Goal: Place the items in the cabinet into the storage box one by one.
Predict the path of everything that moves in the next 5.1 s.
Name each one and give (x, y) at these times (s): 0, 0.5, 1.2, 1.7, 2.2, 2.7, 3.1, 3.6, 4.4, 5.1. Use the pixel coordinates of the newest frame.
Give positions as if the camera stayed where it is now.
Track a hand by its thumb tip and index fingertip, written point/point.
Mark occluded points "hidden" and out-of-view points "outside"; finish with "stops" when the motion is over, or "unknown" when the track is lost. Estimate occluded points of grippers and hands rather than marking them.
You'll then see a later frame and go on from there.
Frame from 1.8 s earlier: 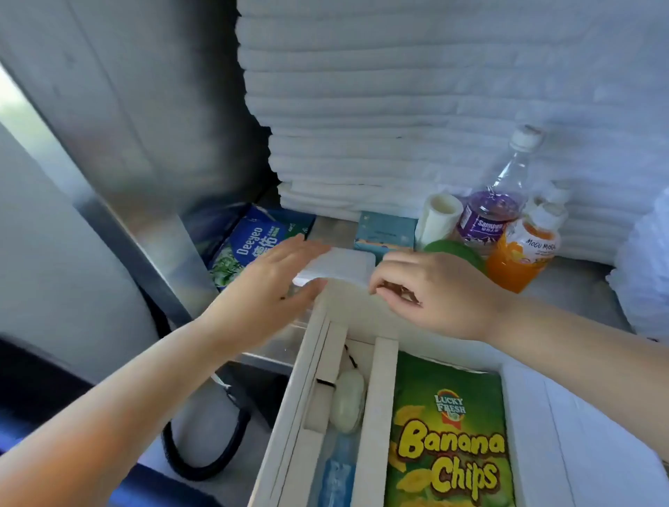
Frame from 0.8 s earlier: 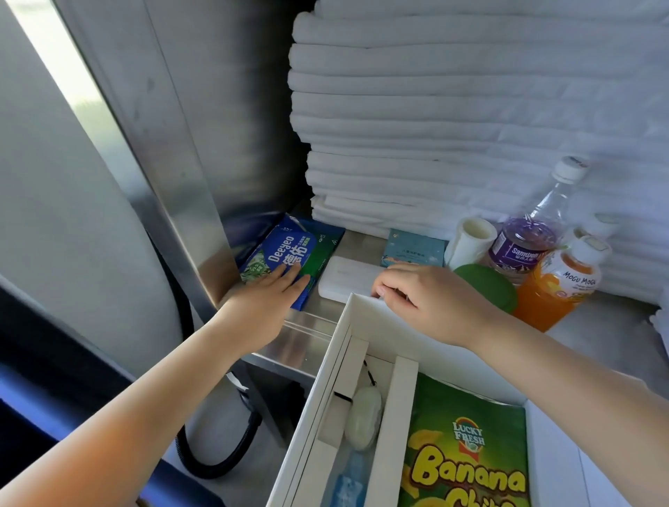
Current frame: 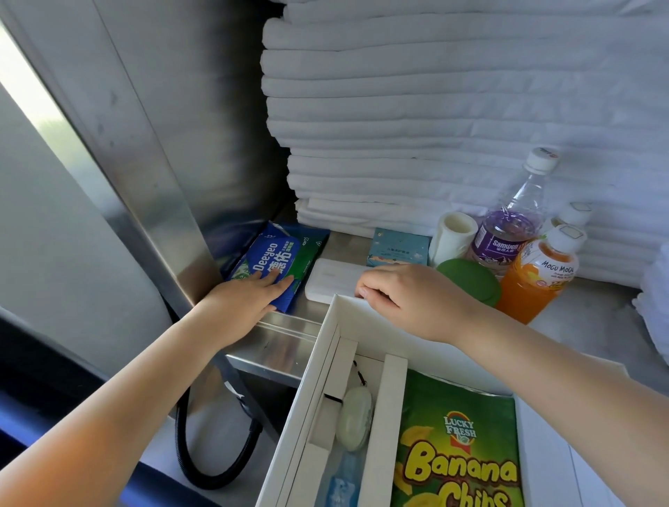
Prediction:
blue and green wet wipes pack: (276, 261) (276, 254) (387, 293) (449, 385) (480, 440) (476, 493) (469, 498) (468, 497) (464, 497) (458, 481)
left hand: (274, 300)/(293, 268) (268, 289)/(279, 246) (386, 346)/(412, 303) outside/(520, 484) outside/(502, 488) (432, 459)/(468, 373) outside/(462, 399) outside/(470, 412) outside/(449, 399) (391, 313)/(407, 302)
right hand: (363, 286)/(365, 300) (363, 285)/(364, 297) (429, 259)/(398, 252) (481, 354)/(483, 290) (508, 422)/(498, 355) (509, 417)/(504, 394) (491, 463)/(480, 400) outside/(475, 423) outside/(441, 401) (482, 339)/(485, 341)

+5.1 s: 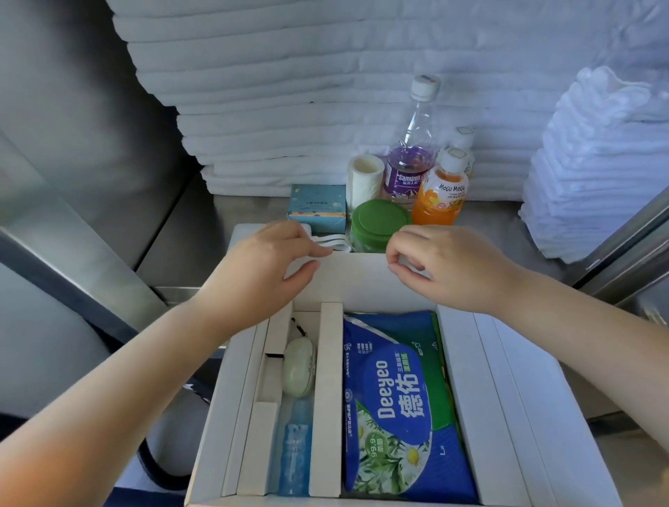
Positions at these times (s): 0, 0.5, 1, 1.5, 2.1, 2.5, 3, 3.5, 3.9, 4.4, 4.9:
small teal box: (317, 207) (317, 207) (317, 207) (320, 207) (322, 206) (310, 193) (296, 183) (300, 243) (316, 259) (360, 335) (356, 329)
left hand: (311, 259)/(325, 246) (313, 259)/(331, 244) (318, 208)/(322, 174) (322, 220)/(326, 191) (320, 221)/(316, 192) (308, 211)/(303, 180) (295, 214)/(289, 169) (296, 276)/(299, 228) (316, 297)/(313, 228) (370, 363)/(365, 306) (337, 373)/(352, 312)

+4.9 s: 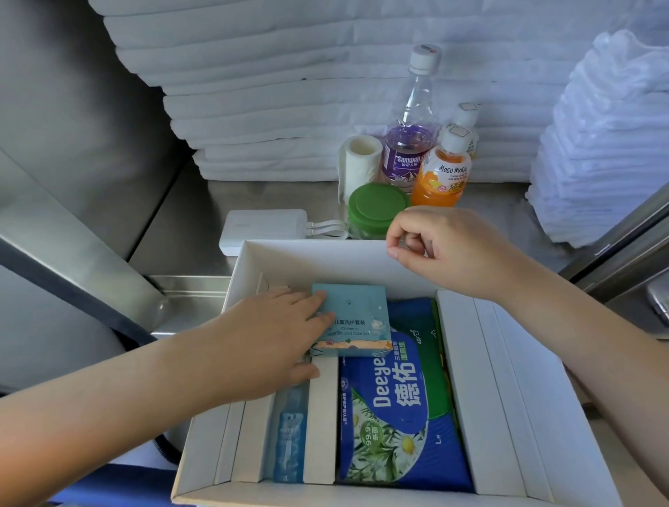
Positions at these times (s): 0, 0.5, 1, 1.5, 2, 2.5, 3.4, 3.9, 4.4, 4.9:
small teal box: (351, 318) (383, 318) (390, 318) (397, 320) (402, 319) (394, 319) stops
white paper roll: (361, 165) (361, 165) (361, 165) (361, 165) (361, 165) (361, 165) (361, 165) (352, 170) (339, 166) (349, 156)
left hand: (331, 363)/(347, 301) (367, 375)/(370, 300) (393, 391)/(418, 320) (377, 347)/(411, 300) (374, 345)/(410, 294) (304, 268)/(315, 208) (285, 260)/(303, 216) (287, 261)/(301, 217) (302, 194)/(279, 126) (346, 194)/(318, 113)
right hand: (392, 250)/(397, 253) (392, 250)/(397, 253) (390, 248)/(395, 251) (390, 249)/(396, 251) (390, 247)/(395, 249) (383, 246)/(388, 247) (358, 235)/(373, 247) (371, 160)/(360, 149) (363, 178)/(365, 178) (369, 172)/(377, 174)

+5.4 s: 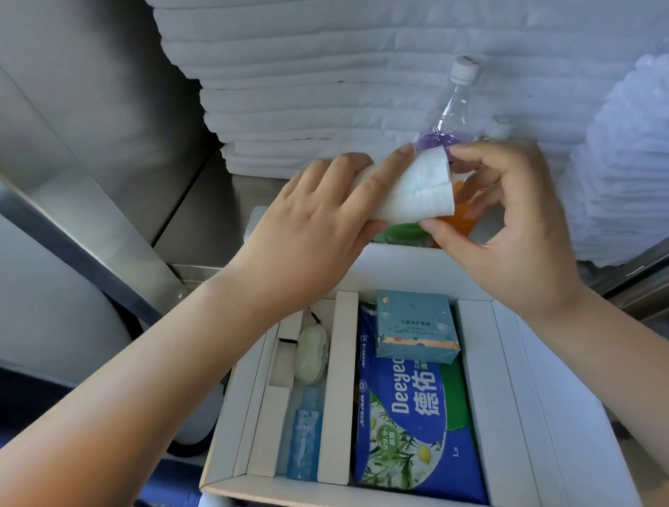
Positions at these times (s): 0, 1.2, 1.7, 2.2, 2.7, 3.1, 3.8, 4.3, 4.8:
white paper roll: (402, 188) (285, 440) (270, 448) (274, 438) (271, 433) (268, 427) stops
clear water bottle with purple label: (447, 128) (447, 128) (447, 128) (447, 128) (437, 144) (431, 146) (432, 102) (451, 131) (430, 322)
left hand: (379, 211)/(390, 147) (331, 401)/(343, 365) (320, 388)/(319, 395) (320, 378)/(319, 384) (345, 359)/(347, 358) (349, 335)/(356, 331) (428, 176)/(391, 99) (479, 216)/(436, 158) (373, 288)/(374, 230)
right hand: (424, 215)/(449, 152) (315, 396)/(293, 358) (342, 313)/(317, 303) (457, 133)/(450, 107) (441, 121)/(461, 65) (426, 150)/(444, 71) (423, 106)/outside (449, 150)/(453, 88) (426, 349)/(392, 277)

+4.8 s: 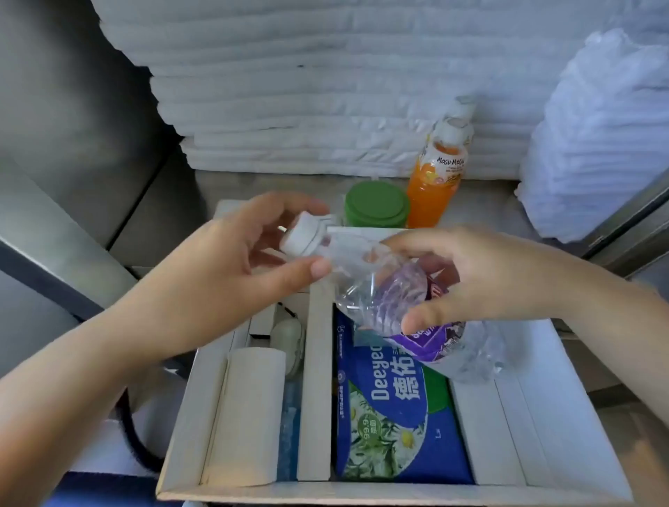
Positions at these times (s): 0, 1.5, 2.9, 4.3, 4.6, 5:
clear water bottle with purple label: (402, 303) (419, 446) stops
orange Mogu Mogu bottle: (436, 176) (436, 176) (436, 176) (464, 165) (518, 148) (512, 220)
left hand: (336, 268)/(338, 210) (337, 458)/(349, 409) (341, 431)/(356, 404) (346, 283)/(353, 209) (344, 286)/(351, 212) (347, 283)/(357, 208)
right hand: (397, 329)/(362, 261) (457, 444)/(420, 409) (466, 447)/(436, 407) (453, 183)/(500, 108) (510, 174)/(603, 77) (524, 219)/(579, 113)

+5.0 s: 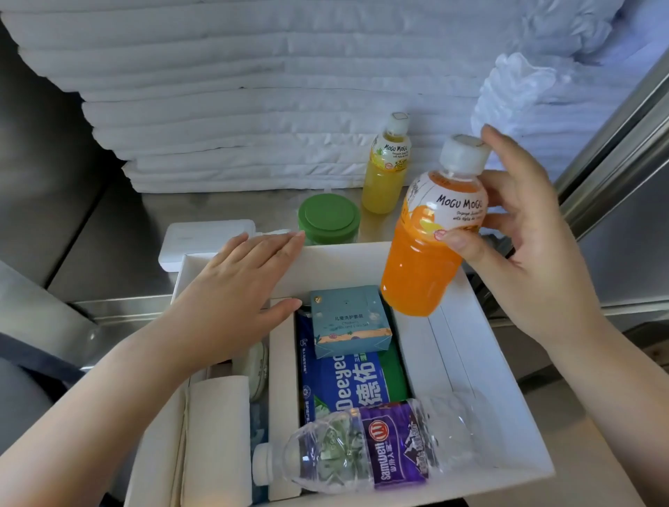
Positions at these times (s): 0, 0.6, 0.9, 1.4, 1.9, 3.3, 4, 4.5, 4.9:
orange Mogu Mogu bottle: (435, 230) (428, 316) (428, 323) (435, 328) (434, 330) (427, 342) stops
yellow Mogu Mogu bottle: (387, 166) (387, 166) (387, 166) (387, 166) (387, 166) (387, 166) (382, 168) (384, 172) (402, 153)
left hand: (302, 297)/(305, 225) (398, 384)/(414, 296) (408, 368)/(401, 260) (433, 376)/(429, 264) (443, 367)/(425, 323) (414, 350)/(420, 276) (361, 295)/(385, 227) (358, 292)/(382, 224) (373, 272)/(362, 181)
right hand: (445, 228)/(479, 135) (424, 297)/(428, 214) (416, 305)/(419, 226) (430, 309)/(420, 270) (434, 309)/(414, 276) (415, 324)/(394, 307) (395, 146)/(394, 111) (406, 151)/(407, 131) (423, 133)/(432, 115)

